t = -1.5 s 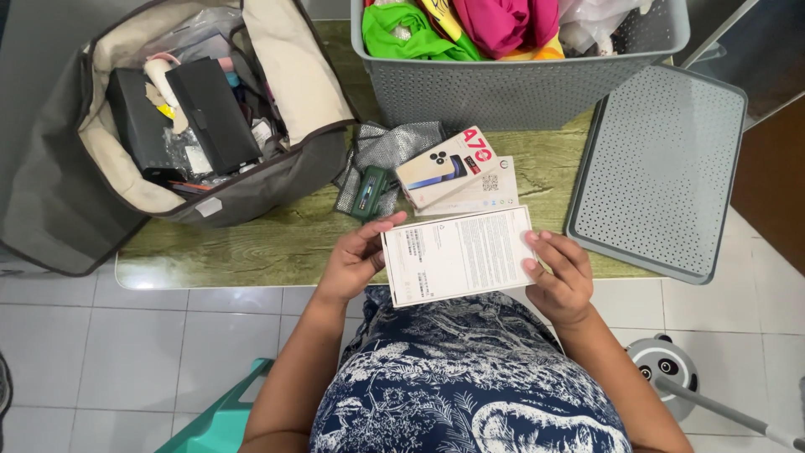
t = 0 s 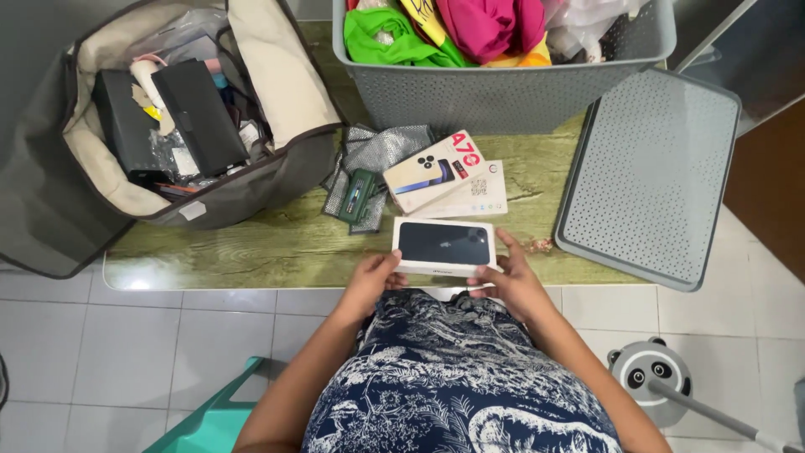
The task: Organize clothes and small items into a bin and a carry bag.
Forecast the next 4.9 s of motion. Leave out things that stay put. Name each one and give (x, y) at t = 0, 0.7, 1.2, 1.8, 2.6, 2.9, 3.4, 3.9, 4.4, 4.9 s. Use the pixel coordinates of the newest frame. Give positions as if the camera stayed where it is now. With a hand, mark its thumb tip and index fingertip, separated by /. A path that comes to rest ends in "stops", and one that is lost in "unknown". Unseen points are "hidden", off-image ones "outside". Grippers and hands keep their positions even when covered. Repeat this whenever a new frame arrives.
white iPhone box: (444, 245) (404, 167) stops
long black case: (199, 117) (199, 117) (199, 117) (200, 116) outside (204, 26) (235, 136) stops
open grey cardboard box: hidden hidden hidden (99, 80) (99, 80) (99, 80) (216, 85) (229, 82) (122, 50) (139, 65)
left hand: (397, 255)/(403, 265) (375, 234)/(377, 256) (170, 258)/(174, 268) (192, 264)/(188, 240) (175, 236)/(175, 215) (171, 234)/(169, 215) (162, 236)/(163, 218) (151, 241)/(145, 220) (106, 246)/(93, 229) (101, 254)/(92, 240)
right hand: (482, 266)/(499, 231) (465, 266)/(458, 243) (373, 260)/(364, 247) (203, 141)/(224, 96) (211, 9)/outside (193, 57)/(199, 44) (295, 117)/(296, 103) (297, 118)/(305, 117) (233, 82)/(256, 98) (256, 102)/(282, 112)

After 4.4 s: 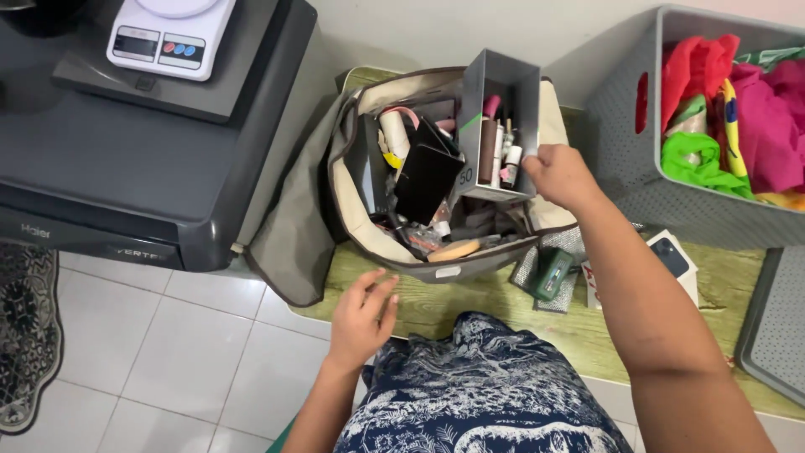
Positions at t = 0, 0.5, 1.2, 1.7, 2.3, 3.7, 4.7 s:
white iPhone box: (669, 258) (669, 258) (669, 258) (669, 258) (669, 258) (691, 280) (762, 297)
A70 phone box: (591, 279) (591, 279) (591, 279) (591, 279) hidden (654, 275) (685, 296)
open grey cardboard box: (501, 128) (562, 157) (616, 302) (706, 324) (714, 315) (528, 321) (625, 287)
left hand: (395, 297)/(394, 280) (394, 306)/(393, 291) (464, 306)/(467, 295) (569, 334)/(579, 324) (619, 349)/(626, 336) (498, 318)/(493, 318) (561, 292)/(555, 290)
right hand: (526, 159)/(536, 176) (579, 192)/(592, 204) (632, 336)/(637, 348) (710, 363)/(714, 379) (730, 349)/(736, 365) (613, 320)/(625, 280) (646, 326)/(667, 309)

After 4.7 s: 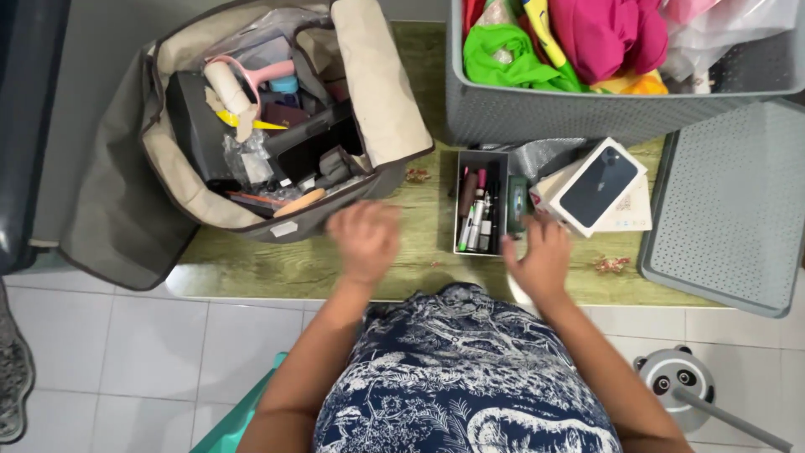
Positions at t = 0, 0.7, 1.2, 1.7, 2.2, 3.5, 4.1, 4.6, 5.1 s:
open grey cardboard box: (482, 203) (468, 191) (465, 188) (442, 191) (460, 186) (555, 238) (537, 271) (541, 267) (514, 282)
left hand: (393, 220)/(387, 219) (299, 251)/(293, 241) (296, 254)/(292, 245) (299, 264)/(295, 255) (298, 278)/(291, 270) (261, 299)/(249, 293) (288, 295)/(277, 284) (292, 347)/(283, 339) (279, 397)/(266, 392)
right hand: (504, 238)/(524, 217) (483, 229)/(490, 232) (471, 232)/(493, 212) (428, 238)/(455, 189) (457, 230)/(480, 177) (608, 264)/(572, 256) (612, 255)/(560, 272) (589, 256)/(604, 254) (463, 312)/(490, 323)

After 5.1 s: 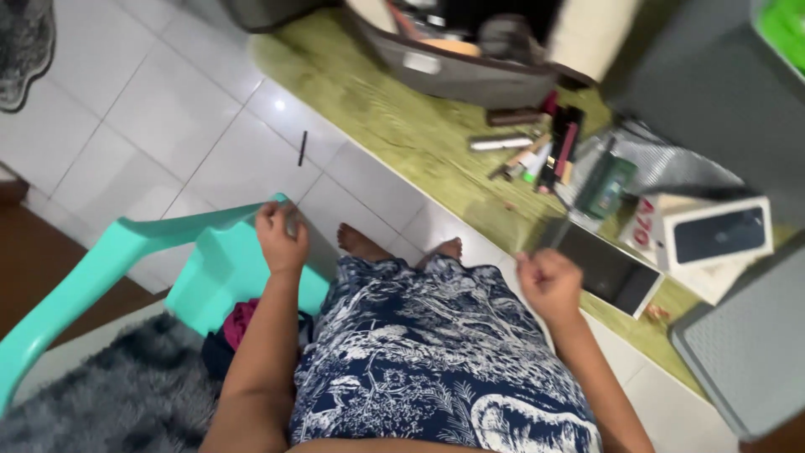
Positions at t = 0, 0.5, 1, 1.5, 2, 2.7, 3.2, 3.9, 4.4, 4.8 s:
open grey cardboard box: (599, 266) (599, 266) (599, 266) (599, 266) (599, 266) (599, 266) (599, 266) (599, 266) (578, 244) (585, 240)
thin black makeup pencil: (302, 148) (302, 148) (302, 148) (309, 161) (318, 171) (305, 212) (481, 253) (565, 231) stops
bunch of black makeup pens: (561, 147) (561, 147) (561, 147) (561, 147) (561, 147) (561, 147) (561, 147) (561, 147) (541, 140) (532, 146)
left hand: (298, 219)/(290, 206) (222, 246)/(214, 239) (228, 240)/(215, 235) (240, 248)/(227, 242) (239, 239)/(227, 235) (260, 220)/(260, 212) (309, 180)/(310, 168) (398, 243)/(398, 235) (527, 133)/(548, 132) (536, 125)/(542, 133)
right hand: (526, 252)/(543, 277) (325, 237)/(330, 228) (323, 198)/(331, 196) (303, 174)/(303, 169) (302, 180)/(305, 174) (301, 217)/(297, 220) (473, 265)/(487, 259) (557, 272)/(576, 261) (552, 261)/(567, 248) (552, 274)/(571, 264)

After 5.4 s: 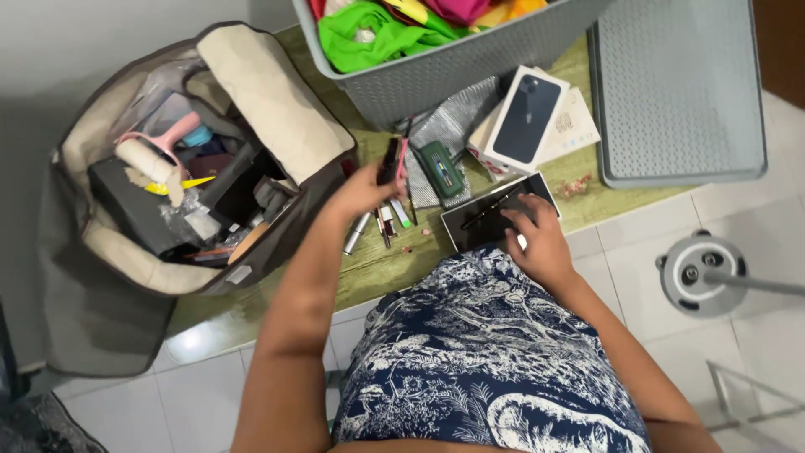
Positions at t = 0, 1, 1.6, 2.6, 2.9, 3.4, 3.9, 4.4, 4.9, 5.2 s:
bunch of black makeup pens: (391, 164) (396, 238) (484, 162) (504, 204) stops
silver tube and green-capped marker: (360, 232) (360, 232) (360, 232) (401, 188) (371, 200) (502, 213) (500, 221) stops
tan makeup pencil: (382, 229) (382, 229) (382, 229) (382, 229) (382, 229) (382, 229) (382, 229) (382, 229) (382, 229) (369, 193)
left hand: (400, 189)/(402, 177) (412, 241)/(413, 224) (374, 262)/(370, 261) (405, 205)/(388, 200) (387, 209)/(371, 206) (489, 231)/(491, 210) (397, 208)/(396, 206) (396, 199)/(382, 194) (366, 209)/(362, 204) (371, 213)/(364, 215)
right hand: (508, 232)/(505, 212) (399, 229)/(406, 224) (475, 173)/(482, 173) (524, 256)/(522, 241) (545, 251)/(543, 236) (556, 233)/(552, 217) (554, 237)/(548, 220) (539, 247)/(534, 233) (522, 249)/(516, 232) (521, 250)/(515, 231)

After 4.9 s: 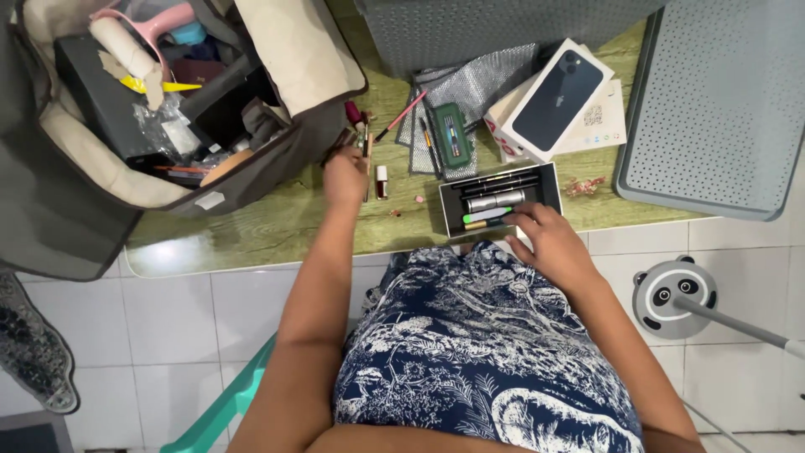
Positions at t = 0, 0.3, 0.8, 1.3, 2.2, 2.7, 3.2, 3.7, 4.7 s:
tan makeup pencil: (367, 166) (367, 143) (362, 145) (498, 214) (499, 216) (499, 216) (499, 216) (499, 216) hidden
pink makeup brush: (401, 115) (401, 115) (401, 115) (401, 115) (401, 115) (409, 114) (389, 166) (433, 168) (500, 212)
small white-capped lip tint bottle: (381, 181) (381, 181) (381, 181) (381, 181) (381, 181) (381, 181) (391, 183) (435, 181) (507, 224)
brown cosmetic tube: (340, 143) (340, 143) (340, 143) (340, 143) (340, 143) (340, 143) (340, 143) (340, 143) (356, 146)
left hand: (360, 160)/(356, 153) (364, 164)/(357, 166) (357, 163)/(352, 163) (480, 200)/(474, 193) (474, 190)/(469, 179) (394, 128)/(399, 119) (393, 190)/(381, 181) (441, 185)/(443, 180) (361, 154)/(341, 141)
right hand: (509, 239)/(508, 220) (508, 239)/(507, 219) (515, 240)/(514, 222) (527, 236)/(526, 215) (541, 250)/(542, 228) (533, 248)/(535, 228) (524, 251)/(528, 232) (520, 250)/(522, 230) (519, 250)/(519, 230)

